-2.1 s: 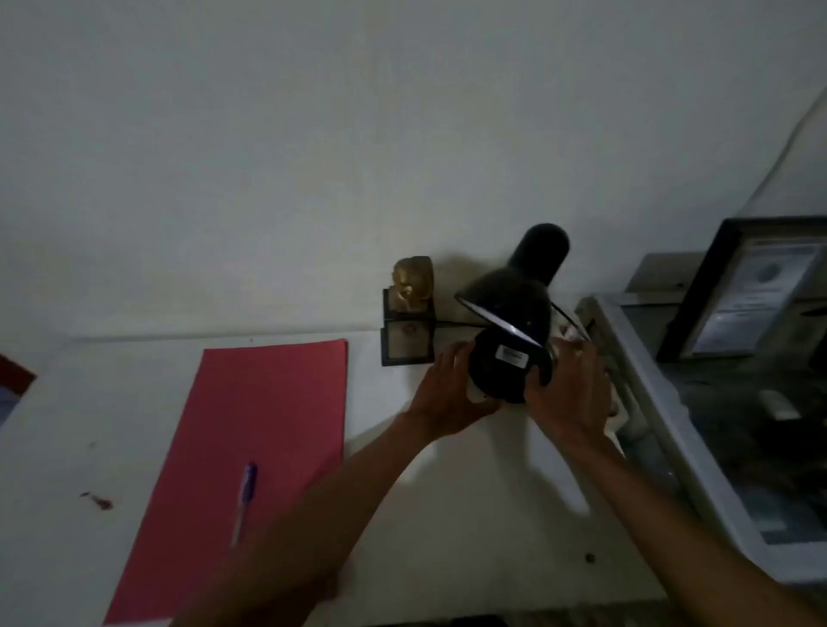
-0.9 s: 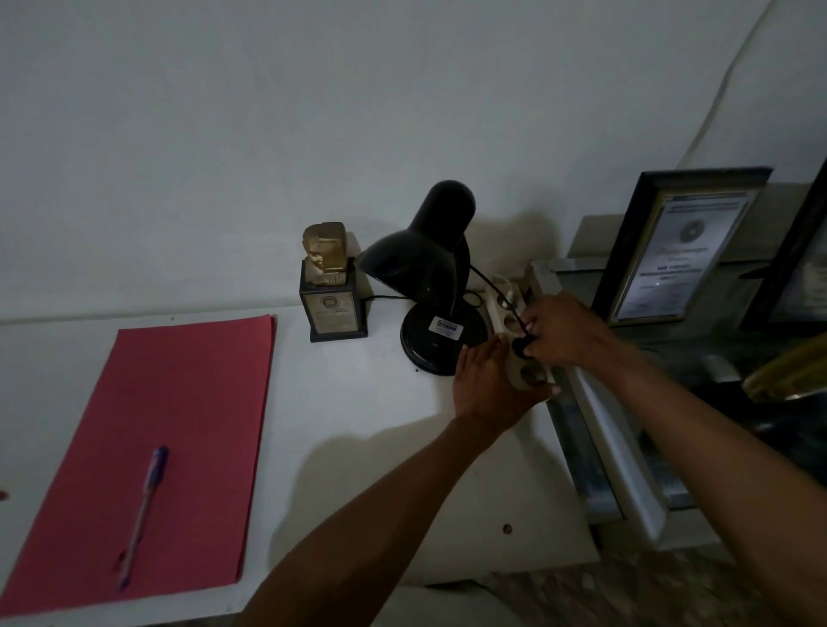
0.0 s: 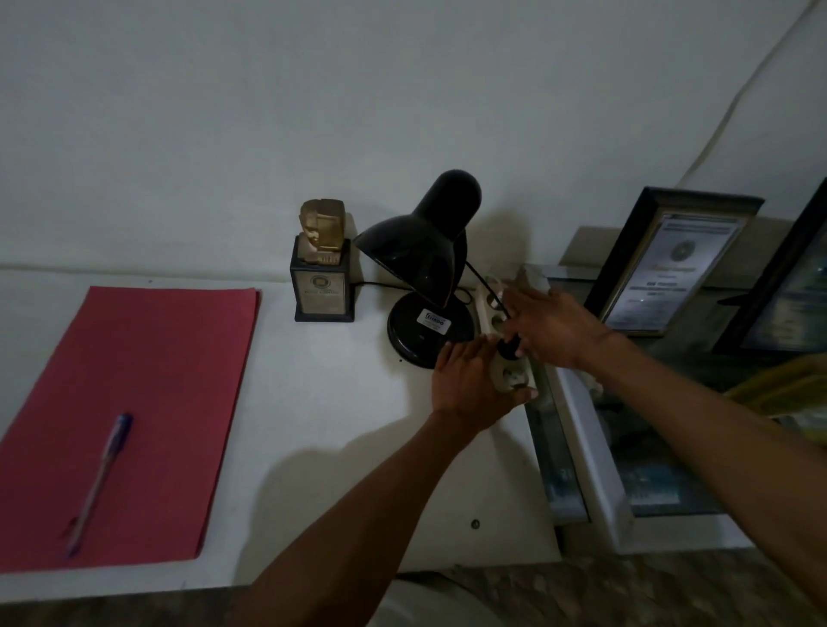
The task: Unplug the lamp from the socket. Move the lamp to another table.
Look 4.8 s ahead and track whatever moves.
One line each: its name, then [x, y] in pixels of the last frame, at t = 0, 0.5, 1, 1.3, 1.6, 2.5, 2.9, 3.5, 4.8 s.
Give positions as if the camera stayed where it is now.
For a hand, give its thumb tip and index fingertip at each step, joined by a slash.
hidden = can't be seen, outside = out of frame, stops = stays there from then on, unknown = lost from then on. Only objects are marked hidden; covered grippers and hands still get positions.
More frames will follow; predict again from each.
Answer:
black desk lamp: [428, 274] [428, 274] [428, 274] [428, 274] [433, 276] [422, 271] [414, 262] [375, 343] outside
black lamp plug with cord: [509, 346] [522, 339] [483, 336] [486, 328] [500, 319] [493, 295] [460, 299] [503, 429] hidden
left hand: [535, 390]/[496, 337] [536, 393]/[496, 336] [501, 336]/[506, 316] [480, 329]/[480, 317] [454, 301]/[459, 292] [471, 361]/[423, 295] [461, 372]/[423, 303] [416, 525]/[387, 388] outside
right hand: [515, 343]/[511, 324] [517, 318]/[518, 313] [509, 339]/[494, 331] [488, 333]/[499, 293] [500, 316]/[503, 294] [478, 294]/[479, 283] [464, 284]/[461, 258] [515, 408]/[500, 371] unknown

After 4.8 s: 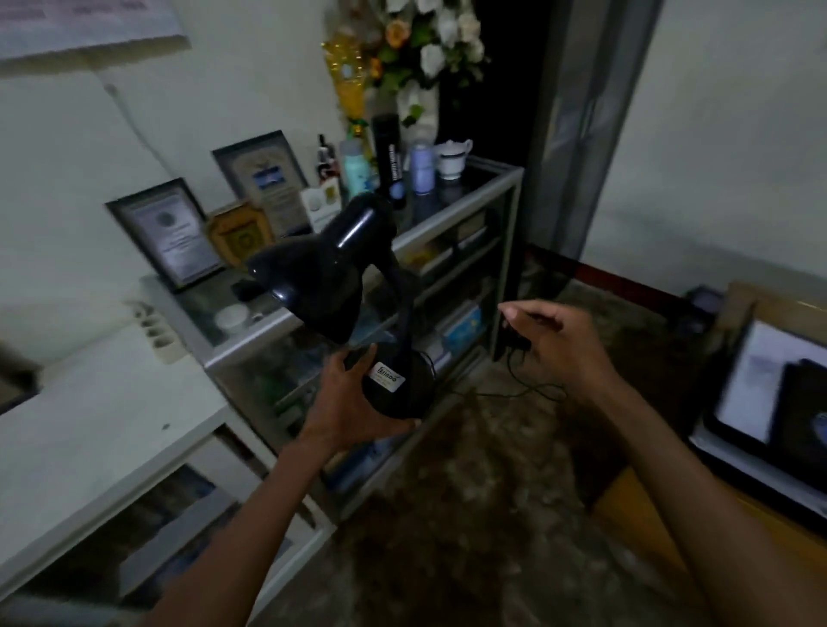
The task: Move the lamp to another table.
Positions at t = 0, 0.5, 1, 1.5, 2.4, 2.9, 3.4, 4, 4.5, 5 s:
black desk lamp: [355, 304] [498, 211] [612, 140] [738, 103] outside outside outside outside outside outside
black lamp plug with cord: [514, 337] [612, 266] [700, 197] [815, 158] outside outside outside outside outside outside
left hand: [418, 424]/[372, 345] [508, 309]/[488, 252] [611, 223]/[593, 194] [709, 181]/[710, 157] outside outside outside outside outside outside
right hand: [509, 313]/[499, 308] [611, 246]/[612, 237] [703, 181]/[708, 175] [821, 142]/outside outside outside outside outside outside outside

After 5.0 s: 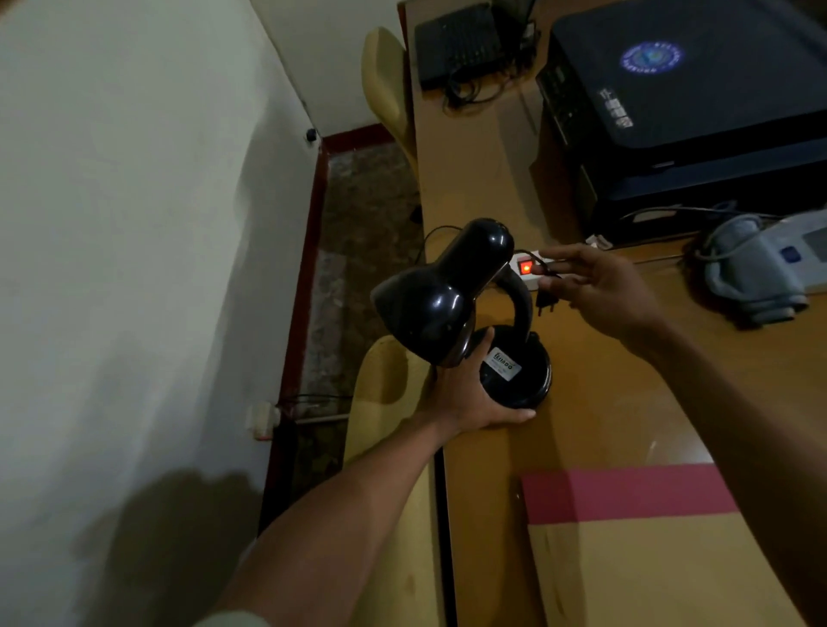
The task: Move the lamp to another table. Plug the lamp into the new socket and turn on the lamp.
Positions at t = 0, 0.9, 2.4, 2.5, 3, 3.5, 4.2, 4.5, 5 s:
black desk lamp: [468, 321] [466, 346] [464, 341] [465, 339] [617, 325] [655, 274] [685, 274] stops
black lamp plug with cord: [547, 296] [503, 258] [220, 315] [172, 304] [299, 261] [435, 293] [440, 327] [448, 311] [388, 346]
left hand: [536, 414]/[486, 328] [452, 486]/[427, 409] [185, 211]/[210, 197] [130, 180]/[156, 162] [277, 87]/[316, 56] [451, 181]/[479, 156] [435, 257]/[454, 238] [461, 253]/[474, 238] [403, 321]/[419, 287]
right hand: [547, 285]/[542, 257] [500, 247]/[495, 212] [450, 412]/[533, 325] [456, 406]/[531, 324] [575, 398]/[651, 324] [617, 359]/[693, 275] [553, 345]/[586, 328] [445, 319]/[437, 294] [396, 334]/[406, 314]

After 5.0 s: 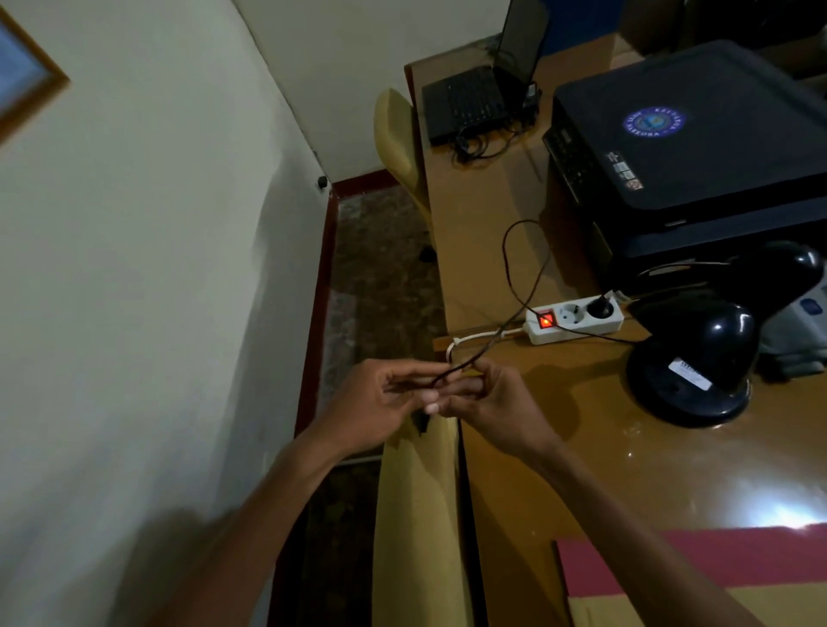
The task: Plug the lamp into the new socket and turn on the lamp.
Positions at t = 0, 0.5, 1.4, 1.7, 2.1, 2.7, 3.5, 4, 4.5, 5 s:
black lamp plug with cord: [421, 416] [402, 461] [457, 288] [533, 301] [548, 321] [545, 325] [568, 305] [573, 310] stops
left hand: [435, 391]/[450, 357] [409, 418]/[419, 412] [441, 279]/[447, 268] [540, 278]/[514, 273] [559, 299]/[536, 306] [542, 312]/[534, 290] [567, 298]/[573, 290] [570, 302]/[580, 295] [567, 305]/[575, 303] [580, 314]/[583, 291]
right hand: [430, 405]/[436, 381] [442, 376]/[455, 351] [528, 443]/[525, 453] [505, 442]/[499, 442] [552, 352]/[573, 336] [534, 339]/[550, 316] [577, 383]/[581, 356] [583, 381]/[587, 354] [583, 382]/[587, 352] [635, 378]/[719, 384]

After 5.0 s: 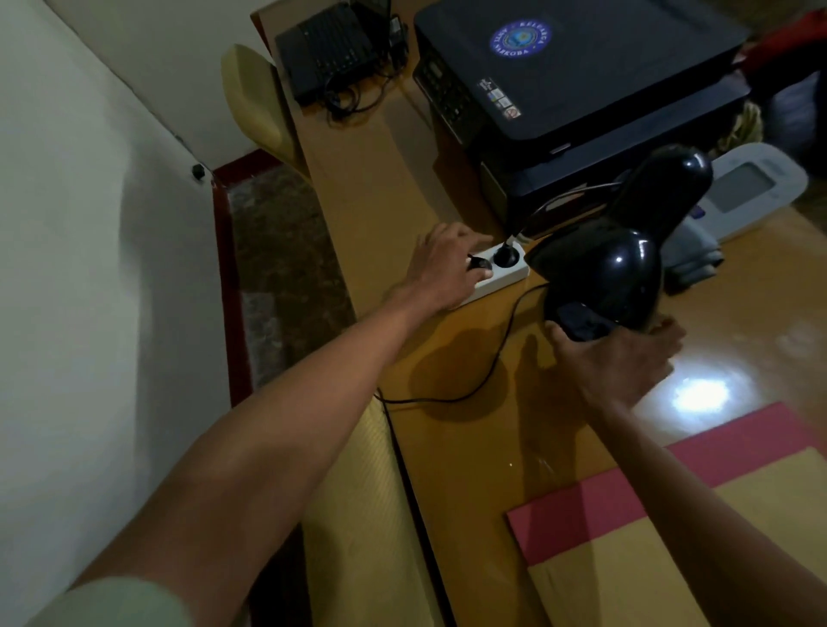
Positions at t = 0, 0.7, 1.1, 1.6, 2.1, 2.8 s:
black desk lamp: [615, 261] [655, 265] [648, 263] stops
left hand: [487, 268]/[485, 241] [483, 388]/[483, 373] [483, 388]/[482, 371] [478, 428]/[474, 392] [478, 433]/[474, 393] [481, 434]/[475, 390]
right hand: [552, 323]/[630, 309] [581, 350]/[631, 273] [577, 347]/[628, 289] [611, 364]/[624, 321] [626, 366]/[624, 325] [620, 367]/[622, 322]

